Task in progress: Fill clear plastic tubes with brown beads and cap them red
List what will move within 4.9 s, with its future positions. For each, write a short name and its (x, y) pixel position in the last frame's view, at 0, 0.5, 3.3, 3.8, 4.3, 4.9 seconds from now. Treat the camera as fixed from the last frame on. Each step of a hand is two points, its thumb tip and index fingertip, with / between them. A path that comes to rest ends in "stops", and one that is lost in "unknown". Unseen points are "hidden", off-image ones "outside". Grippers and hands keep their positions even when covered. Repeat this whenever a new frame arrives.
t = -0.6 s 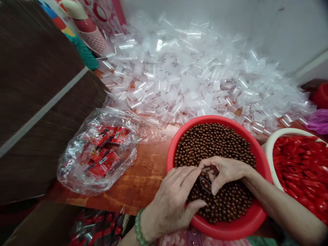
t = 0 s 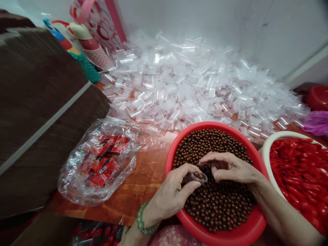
clear plastic tube: (196, 178) (198, 177) (204, 166) (191, 164) (190, 161) (195, 166)
red plastic cap: hidden hidden (284, 167) (210, 168) (211, 169) (212, 163)
left hand: (199, 182)/(202, 177) (205, 189)/(203, 177) (210, 172)/(211, 166) (207, 169)/(201, 164) (204, 167)/(200, 164) (205, 170)/(204, 167)
right hand: (212, 177)/(199, 165) (204, 186)/(201, 175) (280, 174)/(280, 167) (217, 174)/(209, 173) (218, 173)/(215, 166) (214, 167)/(212, 161)

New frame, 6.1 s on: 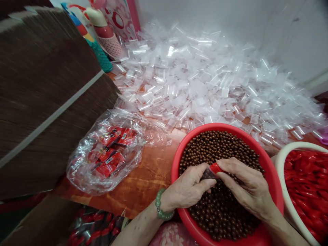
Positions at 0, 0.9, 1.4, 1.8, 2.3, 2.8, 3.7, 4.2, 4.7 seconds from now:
clear plastic tube: (208, 175) (212, 180) (203, 189) hidden hidden hidden hidden hidden hidden
red plastic cap: (216, 168) (213, 170) (203, 176) hidden hidden hidden hidden hidden hidden
clear plastic tube: hidden hidden hidden hidden hidden (188, 143) (224, 172) (221, 176) (217, 181)
clear plastic tube: hidden hidden hidden hidden hidden (181, 146) (202, 171) (203, 158) (202, 156)
left hand: (216, 182)/(214, 186) (229, 184)/(228, 186) (211, 185)/(213, 187) unknown
right hand: (222, 177)/(217, 170) (207, 187)/(212, 163) (203, 196)/(205, 168) (210, 181)/(205, 168) (209, 176)/(205, 168) (216, 173)/(209, 160) (227, 173)/(221, 163) (219, 178)/(212, 179) (218, 195)/(207, 176)

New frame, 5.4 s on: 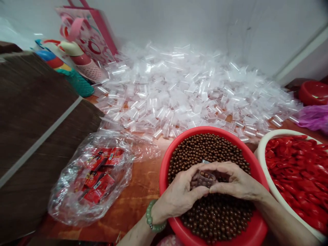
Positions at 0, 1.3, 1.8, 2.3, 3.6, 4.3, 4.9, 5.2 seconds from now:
clear plastic tube: (203, 180) (194, 171) (193, 170) (193, 169) (184, 167) (188, 170) (192, 172) (191, 173)
clear plastic tube: (206, 163) (203, 172) (203, 172) (205, 171) hidden (201, 171) hidden hidden
red plastic cap: hidden hidden hidden (277, 161) (198, 170) (205, 157) (195, 163) (193, 163)
left hand: (210, 191)/(216, 168) (204, 189)/(201, 169) (202, 187)/(201, 167) (200, 176)/(201, 172) (196, 173)/(190, 166) (197, 174)/(195, 170) (200, 179)/(202, 175) (203, 179)/(202, 178)

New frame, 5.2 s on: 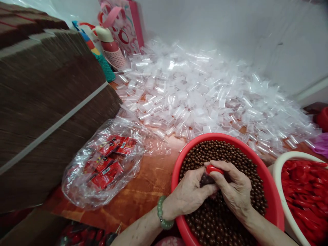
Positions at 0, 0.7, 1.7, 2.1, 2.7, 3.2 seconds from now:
clear plastic tube: hidden hidden (216, 179) (215, 182) (214, 188) (212, 195)
red plastic cap: (214, 169) (206, 167) hidden hidden hidden hidden
left hand: (222, 188)/(219, 186) (217, 179)/(210, 191) unknown
right hand: (213, 173)/(211, 165) (201, 185)/(207, 158) (220, 181)/(209, 172) (224, 182)/(207, 172) (210, 202)/(195, 193) (217, 206)/(200, 184)

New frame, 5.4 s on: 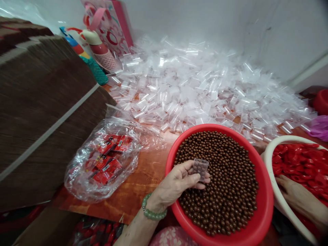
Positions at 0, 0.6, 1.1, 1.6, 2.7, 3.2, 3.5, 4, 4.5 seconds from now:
clear plastic tube: (199, 169) (201, 172) (199, 171) (198, 170) (215, 186) (212, 190) (210, 190) (211, 191) (213, 192)
red plastic cap: hidden hidden hidden (299, 180) (235, 189) (231, 199) (228, 204) (224, 198) (236, 189)
left hand: (203, 177)/(207, 167) (206, 176)/(208, 168) (206, 174)/(205, 172) (205, 175)/(204, 174) (232, 188)/(224, 186) (231, 195)/(223, 187) (231, 204)/(218, 192) (234, 207)/(219, 194) (229, 199)/(223, 196)

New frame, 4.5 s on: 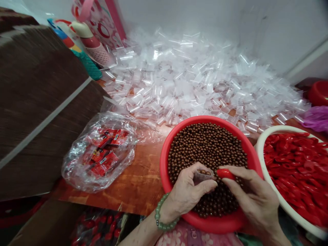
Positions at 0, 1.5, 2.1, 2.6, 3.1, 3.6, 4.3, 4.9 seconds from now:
clear plastic tube: (203, 178) (203, 175) (201, 176) (199, 184) (198, 193) hidden hidden hidden
red plastic cap: (225, 174) (204, 165) (203, 167) (201, 171) (197, 180) hidden hidden hidden
left hand: (218, 183)/(213, 181) (217, 176)/(208, 187) (214, 176)/(207, 190) (196, 158)/(208, 186) (197, 182)/(205, 176) outside/(68, 241) (172, 121)/(171, 121) (157, 148)/(160, 140)
right hand: (226, 179)/(226, 171) (201, 182)/(203, 158) (199, 184)/(200, 161) (196, 191)/(198, 164) (198, 197)/(193, 176) (208, 180)/(203, 165) (206, 172)/(203, 164) (204, 165)/(196, 154)

